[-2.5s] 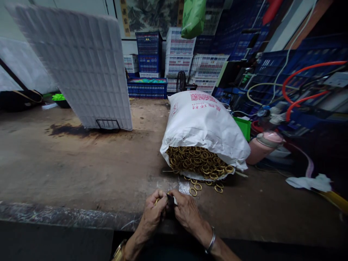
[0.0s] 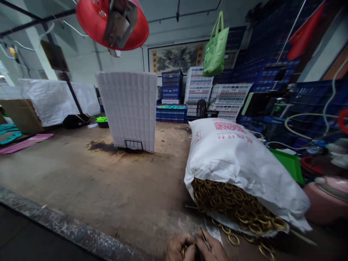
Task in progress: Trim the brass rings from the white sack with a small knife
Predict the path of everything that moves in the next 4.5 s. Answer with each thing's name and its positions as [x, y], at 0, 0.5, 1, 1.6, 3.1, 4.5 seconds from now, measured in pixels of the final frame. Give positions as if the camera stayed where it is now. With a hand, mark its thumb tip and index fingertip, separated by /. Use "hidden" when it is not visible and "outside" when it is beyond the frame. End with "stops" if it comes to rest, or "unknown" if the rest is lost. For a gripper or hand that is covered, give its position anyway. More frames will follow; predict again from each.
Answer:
small knife: [206, 240] [206, 239] [205, 251] [201, 247] [211, 251] [202, 256]
bunch of brass rings: [184, 252] [191, 260] outside [188, 260] outside outside
left hand: [196, 245]/[192, 250] [195, 241]/[194, 256] [191, 242]/[190, 252] [195, 250]/outside [195, 240]/[194, 244] [198, 249]/[192, 260]
right hand: [195, 233]/[194, 240] [195, 233]/[197, 246] [202, 252]/[197, 254] [212, 260]/[201, 249] [202, 244]/[203, 250] outside/[197, 254]

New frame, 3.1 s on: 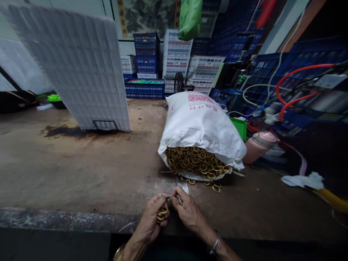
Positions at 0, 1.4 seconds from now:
small knife: [179, 199] [173, 204]
left hand: [166, 196]/[166, 199] [168, 201]/[164, 210]
right hand: [172, 197]/[173, 200] [179, 211]/[169, 204]

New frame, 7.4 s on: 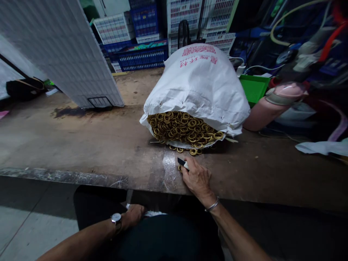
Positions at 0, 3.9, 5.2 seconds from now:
small knife: [184, 164] [196, 167] [175, 159]
brass ring: hidden [180, 170] [166, 166]
right hand: [185, 166]/[185, 161] [189, 164]/[188, 161] [164, 160]/[164, 162]

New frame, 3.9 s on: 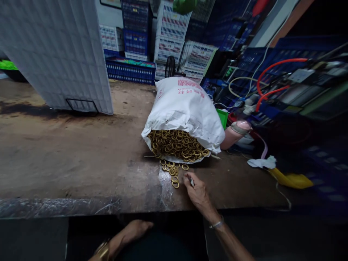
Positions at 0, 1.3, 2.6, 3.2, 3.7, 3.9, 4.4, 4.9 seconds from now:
small knife: [191, 181] [175, 174] [159, 188] [187, 176] [177, 187] [173, 184] [171, 180] [170, 176]
brass ring: [176, 184] [165, 181] [152, 186] [150, 186] [153, 199] hidden hidden hidden
brass ring: hidden hidden hidden [178, 190] [177, 193] [173, 189] [163, 184] [159, 182]
left hand: [154, 226]/[156, 225] [164, 182]/[166, 184] [154, 183]/[153, 189] [152, 184]/[153, 189] [156, 185]/[157, 193] [164, 188]/[162, 186] [165, 183]/[161, 189] [160, 182]/[160, 187]
right hand: [185, 178]/[183, 175] [165, 175]/[163, 177] [165, 194]/[155, 187] [182, 176]/[181, 176] [182, 191]/[178, 187] [180, 188]/[174, 183] [164, 178]/[166, 184] [160, 176]/[162, 184]

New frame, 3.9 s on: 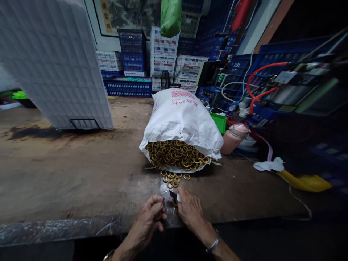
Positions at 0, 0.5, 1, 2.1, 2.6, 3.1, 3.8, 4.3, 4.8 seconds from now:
small knife: [176, 196] [172, 192] [171, 188] [161, 202] [162, 198] [173, 183] [171, 185] [167, 189] [168, 192]
brass ring: [176, 202] [163, 197] [159, 195] [153, 201] [154, 201] [150, 203] hidden hidden hidden
brass ring: hidden hidden hidden [169, 184] [169, 184] [170, 186] [161, 194] [156, 193] [157, 194]
left hand: [164, 201]/[163, 200] [165, 196]/[162, 203] [160, 195]/[161, 201] [154, 197]/[154, 203] [156, 203]/[155, 212] [152, 199]/[153, 198] [161, 198]/[164, 194] [159, 194]/[158, 200] [155, 194]/[155, 201]
right hand: [183, 201]/[177, 195] [164, 191]/[167, 197] [160, 188]/[163, 197] [167, 208]/[158, 202] [169, 205]/[162, 198] [175, 186]/[172, 180] [163, 188]/[164, 189] [159, 189]/[161, 195] [163, 191]/[160, 196]

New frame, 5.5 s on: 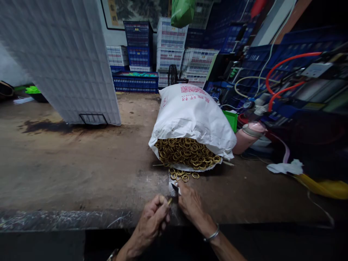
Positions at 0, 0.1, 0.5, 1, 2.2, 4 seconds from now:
small knife: [177, 189] [183, 187] [179, 183] [177, 190] [170, 198] [177, 183]
brass ring: hidden [177, 184] [177, 187] [167, 190] [165, 193] [170, 190]
left hand: [168, 201]/[166, 208] [166, 201]/[167, 209] [162, 197]/[164, 194] [165, 193]/[166, 192] [164, 192]/[162, 200] [169, 196]/[172, 193]
right hand: [184, 196]/[177, 190] [186, 191]/[180, 185] [179, 184]/[180, 182] [169, 189]/[172, 192] [175, 203]/[166, 199] [168, 187]/[171, 187]

